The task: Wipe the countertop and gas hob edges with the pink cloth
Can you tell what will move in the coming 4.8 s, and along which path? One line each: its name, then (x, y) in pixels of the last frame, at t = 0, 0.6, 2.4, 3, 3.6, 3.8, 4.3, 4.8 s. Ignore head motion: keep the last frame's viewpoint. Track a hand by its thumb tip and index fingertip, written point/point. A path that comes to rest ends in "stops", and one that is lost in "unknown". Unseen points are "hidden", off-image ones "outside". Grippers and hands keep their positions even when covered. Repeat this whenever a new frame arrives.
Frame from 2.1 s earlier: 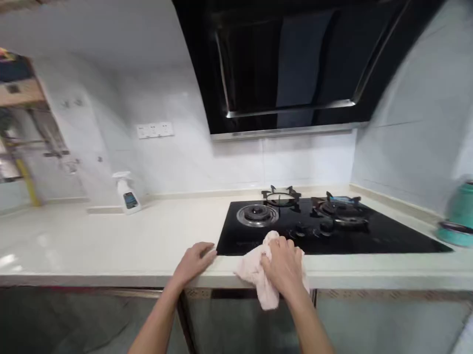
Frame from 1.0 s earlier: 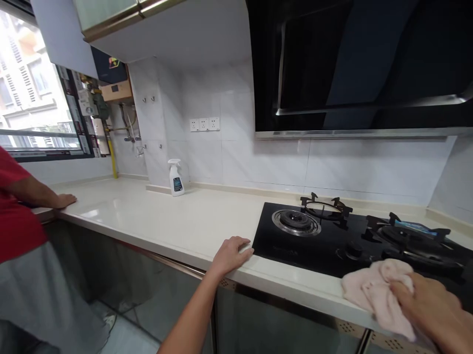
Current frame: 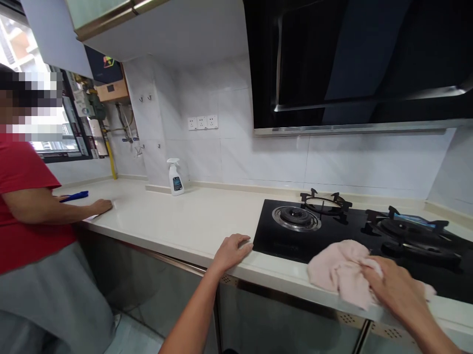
pink cloth: (349, 273) (347, 267) (405, 298) (250, 273) (251, 267) (254, 270) (243, 278) (242, 270)
left hand: (251, 246)/(251, 240) (252, 246)/(252, 241) (254, 240)/(255, 241) (242, 230)/(248, 238) (245, 231)/(249, 238) (245, 230)/(249, 238) (245, 231)/(250, 237) (241, 227)/(248, 235)
right hand: (367, 266)/(362, 263) (354, 261)/(359, 258) (410, 289)/(403, 288) (248, 264)/(242, 259) (243, 278)/(241, 257) (242, 287)/(240, 257) (239, 282)/(238, 253) (236, 281)/(234, 258)

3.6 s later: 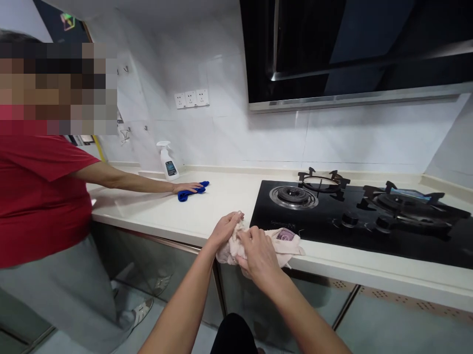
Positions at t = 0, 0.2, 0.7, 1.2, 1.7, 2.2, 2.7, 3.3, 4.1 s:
pink cloth: (248, 246) (251, 249) (240, 256) (239, 249) (271, 258) (336, 274) (420, 294) (300, 268) (332, 263)
left hand: (240, 212)/(245, 219) (241, 212)/(245, 219) (241, 212)/(246, 218) (236, 209)/(244, 216) (240, 212)/(244, 219) (245, 215)/(247, 219) (249, 219)/(249, 220) stops
right hand: (241, 256)/(238, 237) (240, 264)/(237, 237) (236, 260)/(235, 234) (234, 259)/(231, 239) (281, 278)/(275, 258) unknown

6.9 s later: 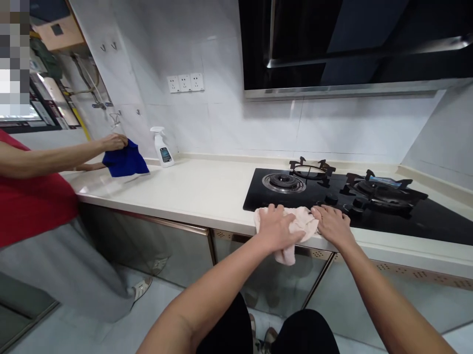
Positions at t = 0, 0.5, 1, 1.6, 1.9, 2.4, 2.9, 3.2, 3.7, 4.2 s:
pink cloth: (291, 229) (286, 230) (258, 222) (289, 230) (288, 233) (223, 217) (251, 217) (285, 227) (214, 206) (209, 212)
left hand: (304, 233)/(293, 221) (283, 241)/(283, 220) (254, 231)/(250, 214) (295, 241)/(288, 224) (286, 241)/(282, 225) (218, 217)/(216, 209) (266, 206)/(259, 201) (299, 225)/(294, 219) (216, 198)/(213, 196) (207, 204)/(205, 206)
right hand: (316, 211)/(313, 208) (328, 210)/(320, 215) (321, 210)/(320, 216) (316, 209)/(316, 213) (317, 211)/(316, 215) (317, 213)/(315, 214) stops

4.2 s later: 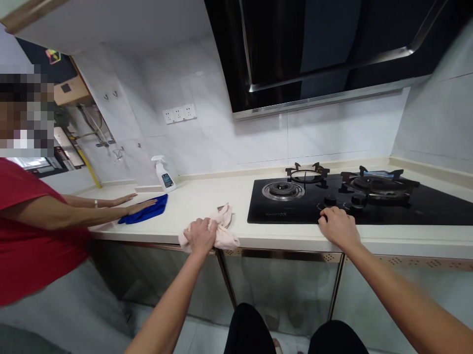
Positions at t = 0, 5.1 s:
pink cloth: (216, 230) (250, 220)
left hand: (214, 222)/(212, 225) (223, 215)/(222, 212)
right hand: (324, 217)/(321, 217) (276, 228)/(273, 215)

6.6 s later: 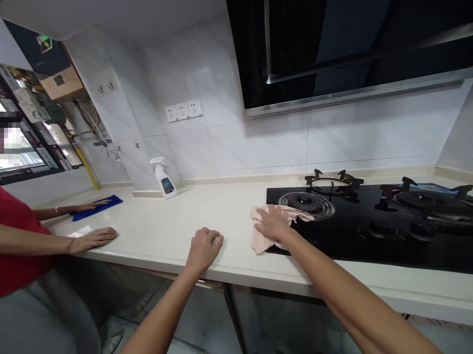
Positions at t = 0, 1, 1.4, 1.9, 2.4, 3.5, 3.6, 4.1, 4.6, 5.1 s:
pink cloth: (272, 225) (334, 217) (334, 234) (343, 248) (353, 267) (319, 248) (319, 248) (334, 246) (259, 248) (258, 239)
left hand: (221, 238)/(220, 240) (217, 237)/(217, 238) (216, 236)/(217, 238) (217, 237)/(217, 238) (218, 238)/(219, 239) (220, 235)/(220, 232) (237, 228)/(236, 222) (340, 242)/(335, 226) (247, 243)/(250, 237) (273, 234)/(265, 219)
right hand: (257, 225)/(258, 212) (321, 213)/(327, 206) (332, 233)/(327, 224) unknown

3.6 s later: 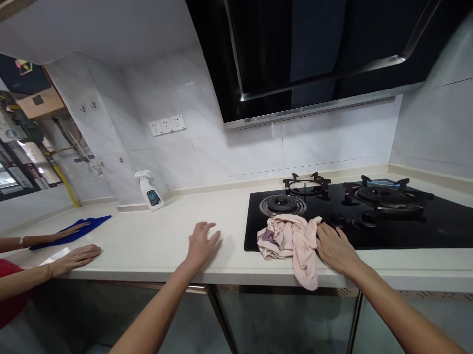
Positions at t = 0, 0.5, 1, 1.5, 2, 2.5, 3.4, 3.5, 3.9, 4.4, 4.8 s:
pink cloth: (293, 243) (304, 239) (242, 248) (241, 240) (243, 212) (180, 231) (240, 258) (237, 263) (199, 255) (237, 265) (308, 269)
left hand: (220, 231)/(219, 225) (306, 234)/(303, 221) (229, 244)/(232, 238) (253, 233)/(247, 220) (250, 206)/(248, 201) (186, 229)/(188, 222) (243, 260)/(245, 249) (238, 268)/(243, 255) (197, 252)/(198, 242) (249, 278)/(243, 260) (340, 307)/(318, 276)
right hand: (317, 236)/(312, 229) (320, 239)/(313, 230) (309, 242)/(307, 230) (308, 247)/(310, 232) (308, 246)/(309, 233) (308, 244)/(309, 232) (307, 244)/(306, 231) (307, 244)/(306, 232) (306, 243)/(306, 230) (307, 243)/(307, 230) (320, 243)/(310, 230)

